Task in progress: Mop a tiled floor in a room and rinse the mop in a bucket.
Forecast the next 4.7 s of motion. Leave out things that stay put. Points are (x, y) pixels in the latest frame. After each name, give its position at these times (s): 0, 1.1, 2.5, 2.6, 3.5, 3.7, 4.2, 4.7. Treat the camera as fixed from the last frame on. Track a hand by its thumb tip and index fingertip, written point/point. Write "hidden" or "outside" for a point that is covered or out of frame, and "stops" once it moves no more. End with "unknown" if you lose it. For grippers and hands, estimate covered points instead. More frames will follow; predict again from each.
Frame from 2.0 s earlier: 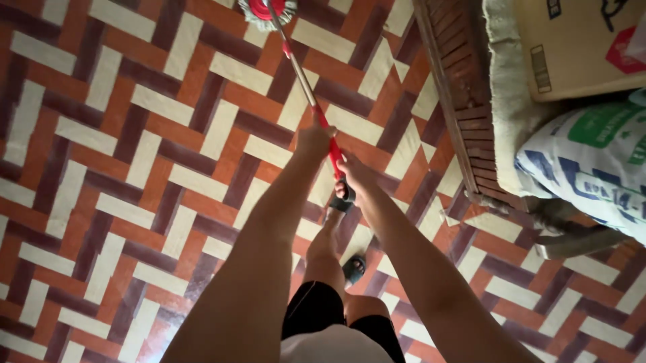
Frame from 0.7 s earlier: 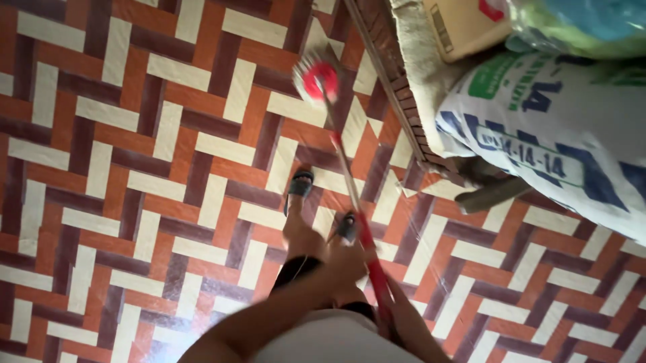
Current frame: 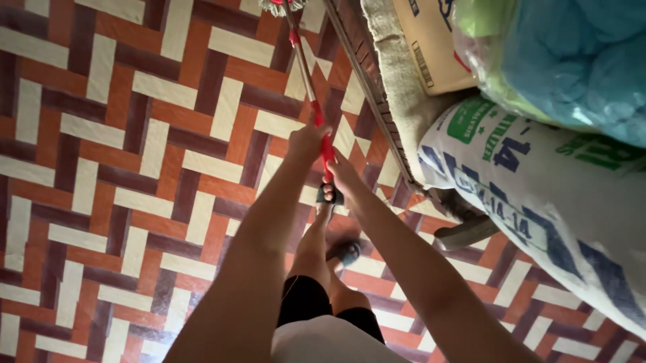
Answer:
red-handled spin mop: (305, 71) (405, 311) (363, 306) (339, 277) (295, 297) (248, 276) (302, 357) (206, 309)
left hand: (328, 141)/(330, 134) outside (406, 356)/(402, 350) (381, 314)/(374, 302) (349, 312)/(347, 309) (308, 290)/(303, 282) outside (268, 307)/(256, 297)
right hand: (330, 164)/(327, 156) outside outside (401, 346)/(401, 352) (371, 351)/(372, 354) (324, 321)/(330, 330) outside (284, 331)/(286, 328)

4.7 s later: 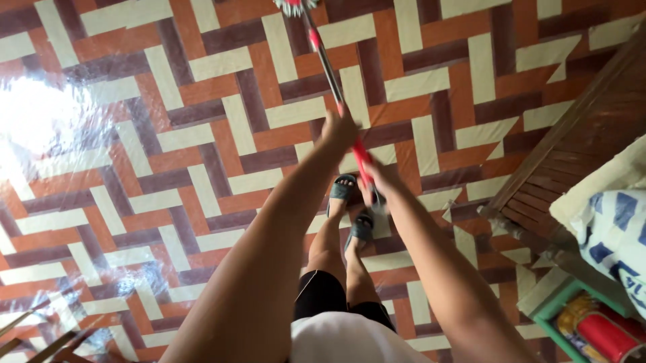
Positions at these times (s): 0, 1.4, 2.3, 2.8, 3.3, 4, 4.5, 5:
red-handled spin mop: (328, 73) (292, 150) (229, 127) (163, 67) (213, 194) (188, 234) (93, 170) (217, 219)
left hand: (352, 137)/(351, 121) (339, 218)/(340, 206) (257, 196)/(257, 185) (217, 126)/(220, 117) (256, 247)/(253, 230) (225, 298)/(225, 281) (164, 200)/(162, 186) (251, 278)/(257, 263)
right hand: (365, 164)/(360, 165) (359, 249)/(358, 235) (289, 218)/(296, 205) (223, 151)/(232, 151) (285, 278)/(286, 257) (254, 314)/(251, 293) (152, 228)/(158, 213) (285, 315)/(286, 292)

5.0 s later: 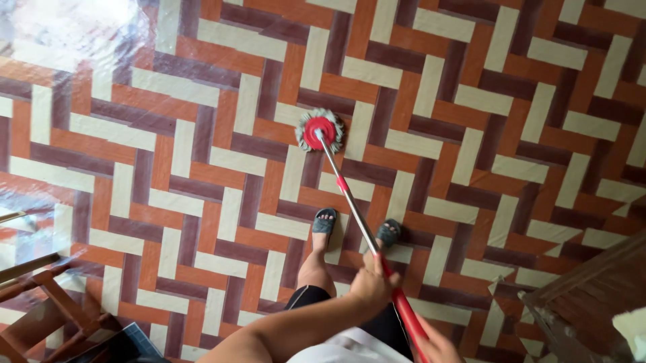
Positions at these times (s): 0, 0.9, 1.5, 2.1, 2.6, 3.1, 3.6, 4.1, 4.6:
red-handled spin mop: (358, 216) (421, 209) (376, 229) (243, 161) (257, 256) (200, 232) (210, 263) (199, 300) (167, 304)
left hand: (387, 285)/(394, 274) (452, 275)/(451, 261) (416, 278)/(409, 266) (285, 209)/(285, 201) (286, 316)/(291, 308) (239, 263)/(230, 251) (250, 296)/(246, 290) (239, 327)/(231, 316) (212, 316)/(210, 310)
right hand: (416, 335)/(412, 311) (486, 317)/(480, 293) (448, 321)/(442, 296) (297, 241)/(296, 225) outside/(321, 336) (256, 307)/(254, 301) (269, 337)/(269, 326) outside/(253, 358) outside/(213, 357)

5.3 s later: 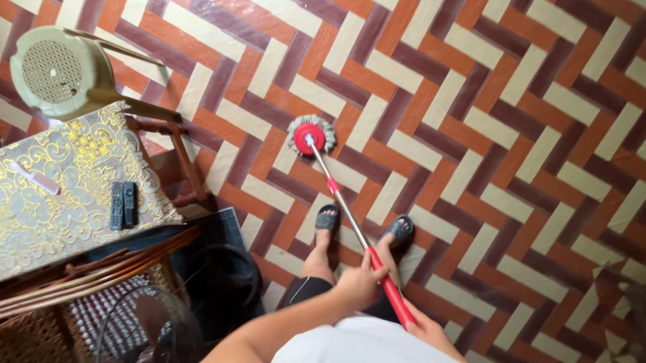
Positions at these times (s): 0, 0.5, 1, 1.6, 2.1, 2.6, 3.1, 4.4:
red-handled spin mop: (350, 216) (288, 136) (267, 208) (318, 211) (455, 215) (487, 272) (547, 175) (509, 289)
left hand: (374, 290)/(386, 266) (317, 182)/(315, 174) (309, 244)/(302, 237) (347, 259)/(344, 246) (434, 262)/(434, 253) (476, 328)/(477, 317) (503, 222)/(521, 207) (491, 347)/(496, 339)
right hand: (403, 319)/(401, 297) (329, 216)/(328, 198) (335, 273)/(327, 257) (373, 299)/(369, 280) (446, 320)/(448, 303) outside (515, 254)/(508, 244) outside/(428, 357)

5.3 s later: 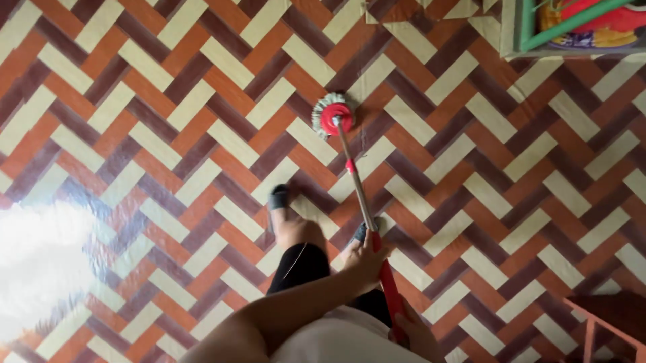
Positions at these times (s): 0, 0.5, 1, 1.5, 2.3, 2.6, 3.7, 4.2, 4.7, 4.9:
red-handled spin mop: (360, 197) (353, 66) (403, 158) (361, 131) (323, 162) (403, 199) (316, 257) (209, 274) (353, 295) (323, 308)
left hand: (379, 262)/(383, 245) (373, 138)/(375, 118) (452, 216)/(460, 205) (410, 163)/(406, 161) (372, 171)/(363, 166) (485, 212)/(469, 200) (373, 267)/(368, 260) (260, 259)/(245, 257) (418, 319)/(400, 308) (368, 321)/(360, 316)
right hand: (394, 304)/(391, 290) (382, 154)/(376, 159) (509, 223)/(496, 220) (457, 185)/(447, 182) (428, 185)/(415, 180) (551, 205)/(527, 191) (401, 263)/(381, 249) (285, 281)/(277, 268) (481, 291)/(458, 276) (440, 314)/(419, 297)

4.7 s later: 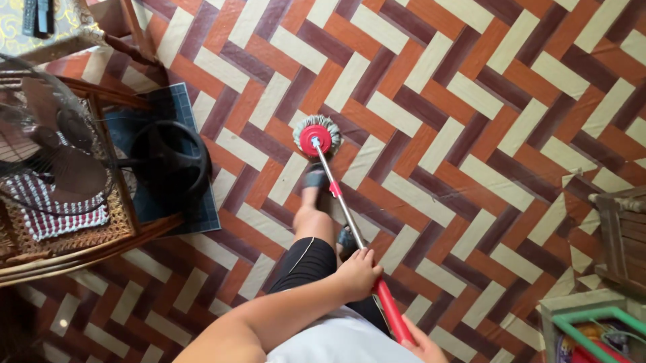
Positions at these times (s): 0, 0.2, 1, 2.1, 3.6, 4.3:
red-handled spin mop: (349, 218) (329, 191) (261, 201) (249, 244) (170, 122) (238, 300)
left hand: (372, 288)/(373, 269) (346, 241)/(347, 231) (265, 257)/(271, 245) (245, 331)/(248, 312) (206, 177)/(207, 169) outside/(265, 362)
right hand: (397, 337)/(399, 313) (368, 306)/(371, 283) (293, 301)/(298, 276) outside/(300, 341) (203, 203)/(211, 190) outside

